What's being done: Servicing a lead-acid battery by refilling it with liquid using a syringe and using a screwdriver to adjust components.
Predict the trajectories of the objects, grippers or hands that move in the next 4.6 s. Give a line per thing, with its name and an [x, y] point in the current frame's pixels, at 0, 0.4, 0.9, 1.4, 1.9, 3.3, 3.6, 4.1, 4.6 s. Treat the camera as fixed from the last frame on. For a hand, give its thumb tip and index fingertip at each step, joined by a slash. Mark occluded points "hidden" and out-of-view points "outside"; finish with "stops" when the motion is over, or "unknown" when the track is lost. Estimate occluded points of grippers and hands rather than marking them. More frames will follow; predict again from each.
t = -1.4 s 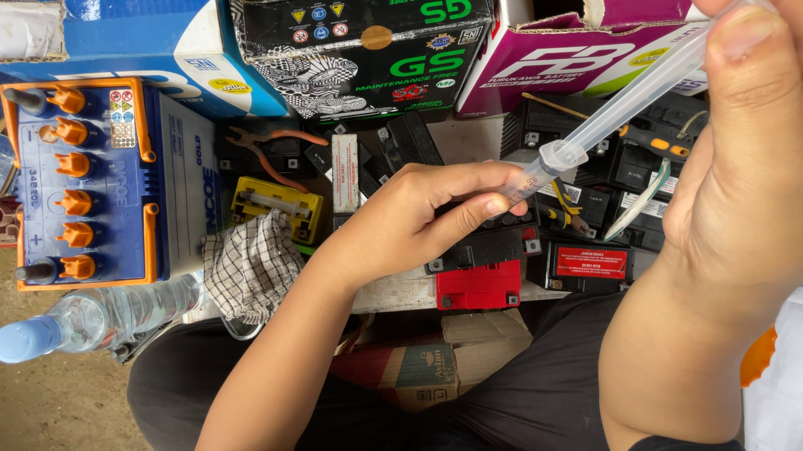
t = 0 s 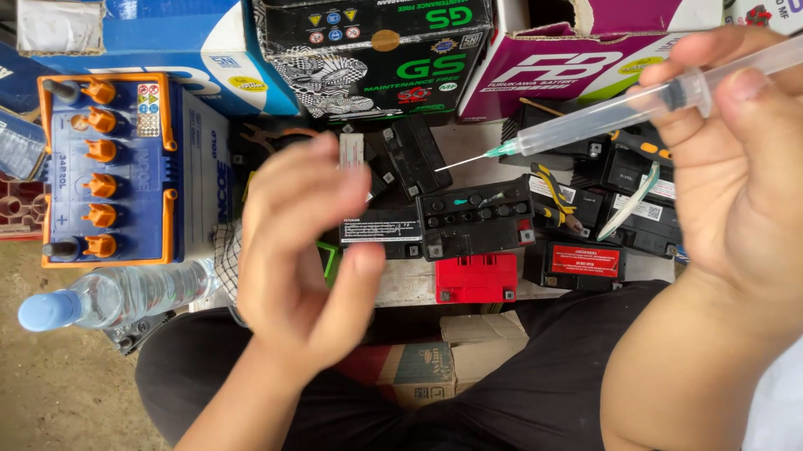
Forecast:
clear plastic syringe with needle: [665, 98] [533, 252] [396, 346] [356, 361] [343, 396] [343, 398] [349, 389] [339, 394] [337, 392]
black-and-white checkered cloth: [228, 261] [228, 261] [228, 261] [228, 261] [228, 261] [259, 225] [248, 222] stops
left hand: [382, 240]/[356, 192] [418, 359]/[425, 300] [360, 338]/[378, 309] [339, 352]/[347, 335] [316, 369]/[345, 354] [259, 249]/[242, 204] [240, 295]/[213, 254] [284, 328]/[236, 265] [280, 320]/[248, 263]
right hand: [743, 79]/[719, 43] [547, 254]/[608, 206] [413, 395]/[424, 359] outside/[381, 350] outside/[346, 382] outside/[355, 372] outside/[360, 362] outside/[351, 365] outside/[348, 366]

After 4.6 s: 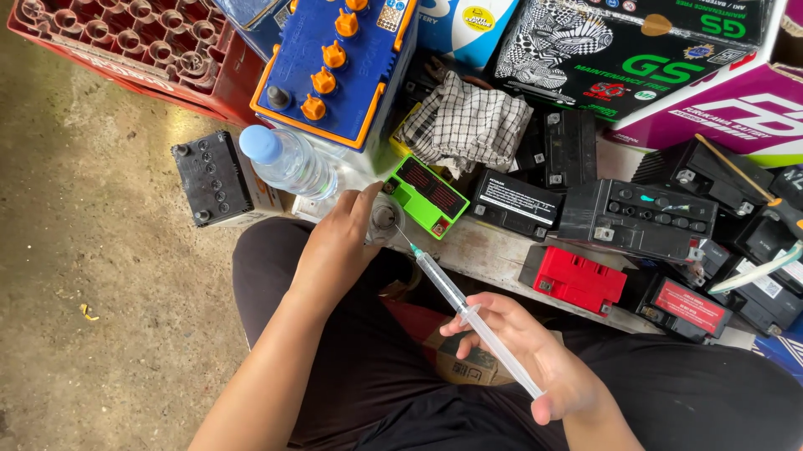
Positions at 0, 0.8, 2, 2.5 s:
clear plastic syringe with needle: [470, 316] [452, 304] [448, 291] [444, 288]
small clear plastic cup: [380, 219] [390, 233] [394, 240] [393, 241]
left hand: [372, 249]/[374, 183] [372, 250]/[386, 191] [386, 258]/[394, 197] [387, 259]/[395, 199]
right hand: [544, 410]/[466, 302] [513, 397]/[449, 292] [463, 339]/[463, 304] [459, 333]/[465, 308]

